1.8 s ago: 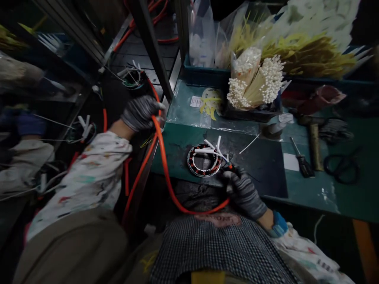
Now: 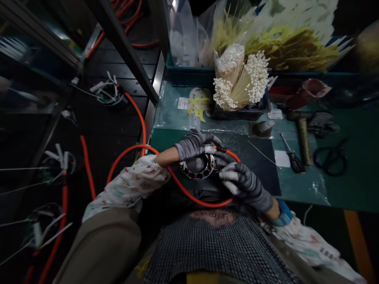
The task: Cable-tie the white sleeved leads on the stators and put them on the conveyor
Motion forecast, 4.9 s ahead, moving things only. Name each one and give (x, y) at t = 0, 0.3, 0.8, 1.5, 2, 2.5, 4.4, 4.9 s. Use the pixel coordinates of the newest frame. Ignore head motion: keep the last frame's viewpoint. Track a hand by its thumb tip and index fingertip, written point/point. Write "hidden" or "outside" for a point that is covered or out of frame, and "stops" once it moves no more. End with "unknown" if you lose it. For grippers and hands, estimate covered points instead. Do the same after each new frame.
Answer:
stator with white sleeved leads and orange cable: (197, 162) (199, 162) (209, 160) (195, 163) (197, 162) (198, 162) (208, 172) (211, 169)
curved yellow insulation piece: hidden hidden hidden hidden (180, 101) (210, 169) hidden hidden
left hand: (215, 150)/(219, 147) (216, 150)/(220, 144) (228, 174)/(221, 155) (198, 103)/(194, 102) (175, 103)/(180, 95) (197, 177)/(207, 170) unknown
right hand: (224, 180)/(217, 174) (225, 175)/(220, 171) (233, 153)/(233, 153) (210, 165)/(208, 163) (228, 146)/(218, 155) (229, 146)/(217, 153) (209, 183)/(204, 167) (212, 179)/(210, 163)

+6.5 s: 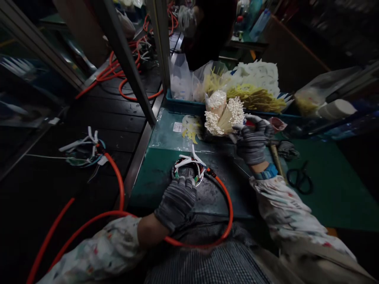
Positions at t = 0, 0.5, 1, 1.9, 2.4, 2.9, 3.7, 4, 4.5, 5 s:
white cable tie: hidden (236, 153) (205, 194) (196, 182) (197, 183) (201, 178) (206, 172) (202, 155) stops
white cable tie: hidden hidden hidden hidden hidden hidden hidden hidden (202, 182) (197, 189)
left hand: (187, 190)/(191, 182) (189, 191)/(192, 182) (195, 190)/(194, 183) (197, 187)/(193, 182) (196, 189)/(194, 181) (195, 189)/(193, 185) (184, 188)/(183, 182) (188, 183)/(184, 175) (187, 186)/(188, 177) (189, 185)/(187, 179)
right hand: (230, 132)/(234, 129) (239, 145)/(241, 142) (222, 200)/(213, 202) (196, 176)/(194, 175) (196, 188)/(196, 187) (192, 162)/(188, 164) (204, 135)/(206, 130) (208, 130)/(205, 129) (227, 159)/(225, 159) (212, 201)/(208, 223)

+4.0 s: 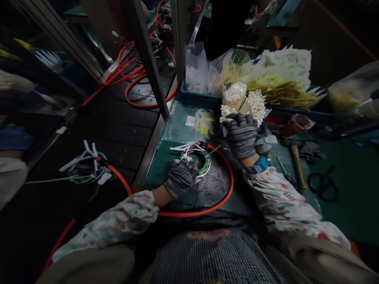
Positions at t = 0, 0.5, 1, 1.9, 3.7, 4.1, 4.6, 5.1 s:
stator with white sleeved leads and orange cable: (196, 161) (197, 161) (197, 160) (196, 162) (197, 160) (198, 163) (202, 177) (214, 170)
small white glue bottle: (264, 148) (264, 148) (264, 148) (264, 148) (267, 143) (216, 189) (212, 194) (224, 187)
white cable tie: (214, 150) (216, 150) (217, 149) (217, 149) (215, 149) (220, 163) hidden hidden
white cable tie: hidden (215, 177) (208, 183) (200, 173) (201, 179) (199, 185) (205, 203) (211, 198)
left hand: (198, 177)/(195, 169) (197, 180)/(198, 171) (199, 179)/(197, 172) (199, 178)/(199, 172) (194, 157)/(193, 150) (193, 157)/(196, 148) (193, 188)/(201, 168) (213, 171)/(218, 159)
right hand: (223, 124)/(220, 124) (244, 155)/(242, 155) (224, 197)/(218, 217) (201, 166)/(197, 165) (264, 143)/(265, 144) (216, 187)/(214, 178) (205, 190)/(202, 185) (218, 184)/(218, 179)

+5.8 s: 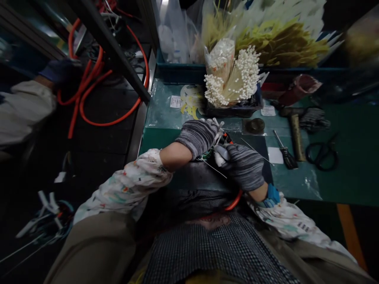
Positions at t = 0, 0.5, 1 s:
stator with white sleeved leads and orange cable: (208, 147) (203, 145) (201, 145)
small white glue bottle: (220, 156) (264, 132) (261, 123)
white cable tie: (252, 148) (225, 154) (224, 155)
white cable tie: (214, 169) (211, 170) (207, 172)
left hand: (218, 130)/(212, 127) (216, 133)/(211, 130) (213, 136)/(211, 131)
right hand: (216, 151)/(220, 150) (258, 130)/(257, 123) unknown

